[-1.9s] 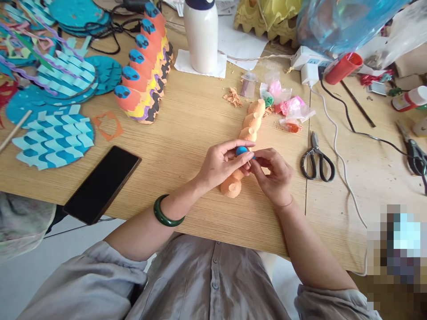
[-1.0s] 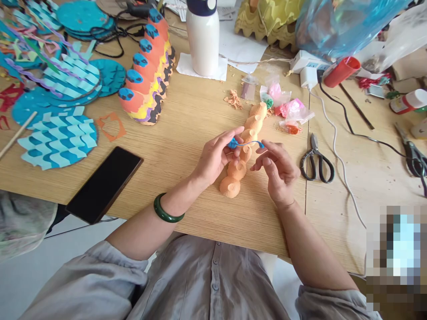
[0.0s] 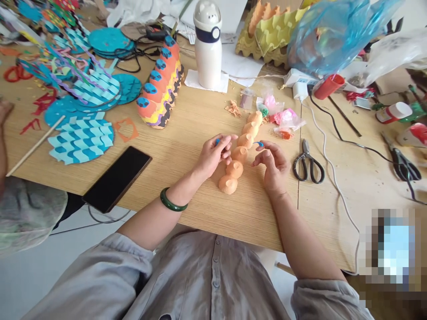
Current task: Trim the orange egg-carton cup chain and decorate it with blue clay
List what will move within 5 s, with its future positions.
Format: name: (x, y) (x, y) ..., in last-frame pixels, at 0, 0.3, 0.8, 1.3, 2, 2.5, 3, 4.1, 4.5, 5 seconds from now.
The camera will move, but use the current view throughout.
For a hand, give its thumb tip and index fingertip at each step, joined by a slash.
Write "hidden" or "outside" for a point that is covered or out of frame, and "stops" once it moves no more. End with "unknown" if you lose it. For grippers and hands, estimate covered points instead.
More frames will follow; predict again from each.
blue clay lump: (218, 142) (218, 159) (189, 187) (155, 222) (87, 196) hidden hidden hidden (172, 194) (191, 207)
small blue clay strip: (260, 144) (264, 153) (256, 152) (255, 154) (257, 155) (256, 155) (255, 155) (257, 153) (260, 151) (266, 192)
left hand: (236, 134)/(236, 139) (225, 142)/(232, 145) (208, 180)/(209, 173) (158, 193)/(179, 191) (122, 183)/(114, 168) (135, 181)/(106, 151) (135, 179)/(108, 151) (141, 178)/(108, 151) (191, 188)/(191, 175) (236, 197)/(235, 185)
right hand: (264, 151)/(261, 144) (267, 146)/(263, 150) (260, 148)/(259, 145) (257, 148)/(256, 147) (259, 145)/(256, 152) (257, 146)/(255, 152) (257, 147)/(254, 152) (260, 147)/(256, 150) (264, 149)/(263, 145) (272, 189)/(265, 189)

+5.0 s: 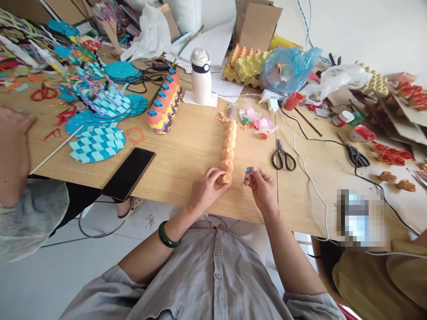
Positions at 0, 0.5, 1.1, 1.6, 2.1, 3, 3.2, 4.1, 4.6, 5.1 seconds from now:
blue clay lump: (193, 186) (212, 194) (214, 198) (211, 195) (207, 192) (201, 190) (200, 190) (219, 200) (218, 200) (206, 194)
small blue clay strip: (249, 171) (244, 185) (233, 189) (233, 192) (238, 190) (236, 188) (238, 187) (242, 192) (250, 189) (244, 192)
left hand: (228, 183)/(227, 174) (227, 185)/(233, 181) (232, 192)/(235, 187) (230, 187)/(231, 193) (213, 175)/(221, 176) (216, 180)/(219, 180) (216, 183)/(216, 175) (233, 188)/(231, 190) (232, 186)/(233, 189) (222, 189)/(221, 186)
right hand: (252, 166)/(248, 170) (246, 182)/(245, 183) (235, 189)/(236, 188) (233, 194)/(232, 189) (240, 186)/(238, 188) (237, 187)/(237, 187) (237, 187)/(237, 187) (242, 194)/(241, 190) (251, 190)/(248, 191) (247, 185)/(245, 194)

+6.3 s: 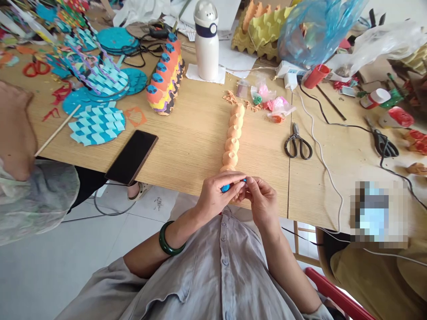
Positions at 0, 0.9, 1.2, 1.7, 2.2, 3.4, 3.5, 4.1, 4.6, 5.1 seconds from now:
blue clay lump: (225, 188) (222, 186) (221, 183) (222, 185) (221, 186) (219, 191) (219, 191) (217, 190) stops
left hand: (243, 182)/(248, 176) (245, 184)/(245, 173) (245, 180)/(245, 178) (243, 181)/(245, 175) (243, 182)/(245, 172) (240, 187)/(245, 182) (241, 190)/(245, 183) (240, 185)/(244, 182) (239, 183)/(241, 182) (236, 179)/(239, 181)
right hand: (250, 177)/(242, 187) (246, 180)/(243, 184) (248, 178)/(240, 190) (247, 179)/(240, 185) (248, 178)/(242, 188) (244, 181)/(238, 193) (243, 181)/(238, 191) (246, 180)/(240, 190) (246, 181)/(238, 185) (240, 185)/(242, 184)

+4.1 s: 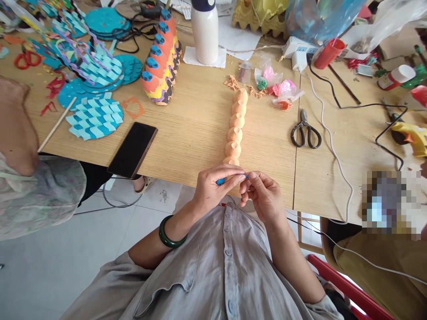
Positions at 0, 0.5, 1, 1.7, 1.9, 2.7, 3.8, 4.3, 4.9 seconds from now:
orange egg-carton cup chain: (236, 128) (236, 128) (236, 128) (236, 128) (236, 128) (234, 130) (245, 130) (243, 130) (240, 132)
blue clay lump: (220, 181) (219, 179) (218, 179) (217, 180) (217, 181) (207, 172) (232, 181) hidden hidden
small blue clay strip: (246, 175) (247, 174) (243, 174) (241, 177) (245, 175) (242, 169) (255, 169) (252, 170) (249, 170)
left hand: (244, 176)/(248, 173) (243, 175)/(245, 173) (240, 170)/(243, 173) (236, 171)/(241, 173) (241, 177)/(241, 173) (225, 167)/(226, 157) (248, 167)/(249, 167) (249, 166)/(245, 170) (243, 164)/(241, 169)
right hand: (251, 171)/(244, 181) (250, 171)/(242, 176) (244, 176)/(246, 176) (247, 175)/(241, 172) (245, 175)/(242, 172) (246, 167)/(244, 167) (256, 171)/(255, 168) stops

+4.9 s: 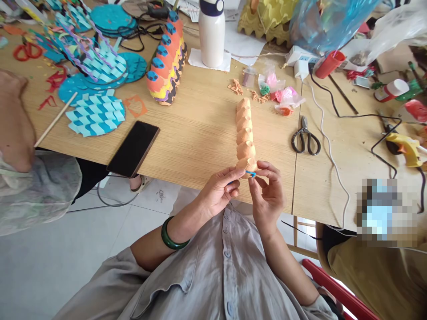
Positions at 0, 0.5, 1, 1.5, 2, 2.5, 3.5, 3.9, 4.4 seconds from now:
orange egg-carton cup chain: (245, 137) (243, 138) (242, 138) (242, 139) (242, 141) (241, 144) (239, 143) (240, 145) (245, 146)
blue clay lump: hidden (228, 183) hidden hidden hidden (221, 181) (225, 188) (220, 182) (218, 182)
small blue clay strip: (252, 174) (250, 174) (249, 176) (247, 174) (248, 178) (249, 181) (246, 180) (244, 180) (241, 180)
left hand: (247, 168)/(244, 173) (243, 168)/(243, 173) (247, 173)/(243, 176) (243, 173)/(238, 177) (244, 176)/(241, 180) (244, 178)/(240, 186) (237, 171)/(237, 190) (240, 178)/(239, 186) (240, 178)/(231, 186)
right hand: (251, 180)/(256, 173) (255, 179)/(254, 173) (252, 180)/(251, 174) (254, 181)/(254, 170) (255, 170)/(249, 180) (250, 175)/(252, 181) (249, 172)/(254, 181) (251, 171)/(252, 183) (250, 173)/(251, 188)

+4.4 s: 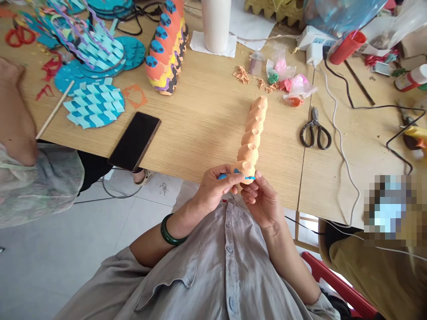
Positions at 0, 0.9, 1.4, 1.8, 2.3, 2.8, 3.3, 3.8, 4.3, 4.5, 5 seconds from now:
orange egg-carton cup chain: (252, 140) (256, 137) (259, 139) (261, 141) (260, 141) (263, 142) (260, 140) (257, 140) stops
small blue clay strip: (246, 176) (245, 172) (243, 172) (242, 173) (241, 174) (241, 172) (238, 170) (242, 173) stops
left hand: (246, 174)/(235, 181) (242, 172)/(247, 176) (244, 173)/(242, 177) (245, 174)/(243, 177) (243, 174)/(243, 180) (244, 172)/(240, 182) (243, 171)/(237, 176) (246, 178)/(240, 178) (246, 176)/(242, 176) (248, 178)/(243, 176) (247, 174)/(237, 180)
right hand: (256, 169)/(257, 183) (257, 165)/(258, 177) (256, 169)/(257, 183) (255, 170)/(256, 186) (254, 170)/(254, 186) (254, 171)/(254, 188) (260, 170)/(250, 183) (251, 182)/(250, 173) (254, 182)/(253, 174) (253, 182)/(250, 176) (249, 183)/(248, 177)

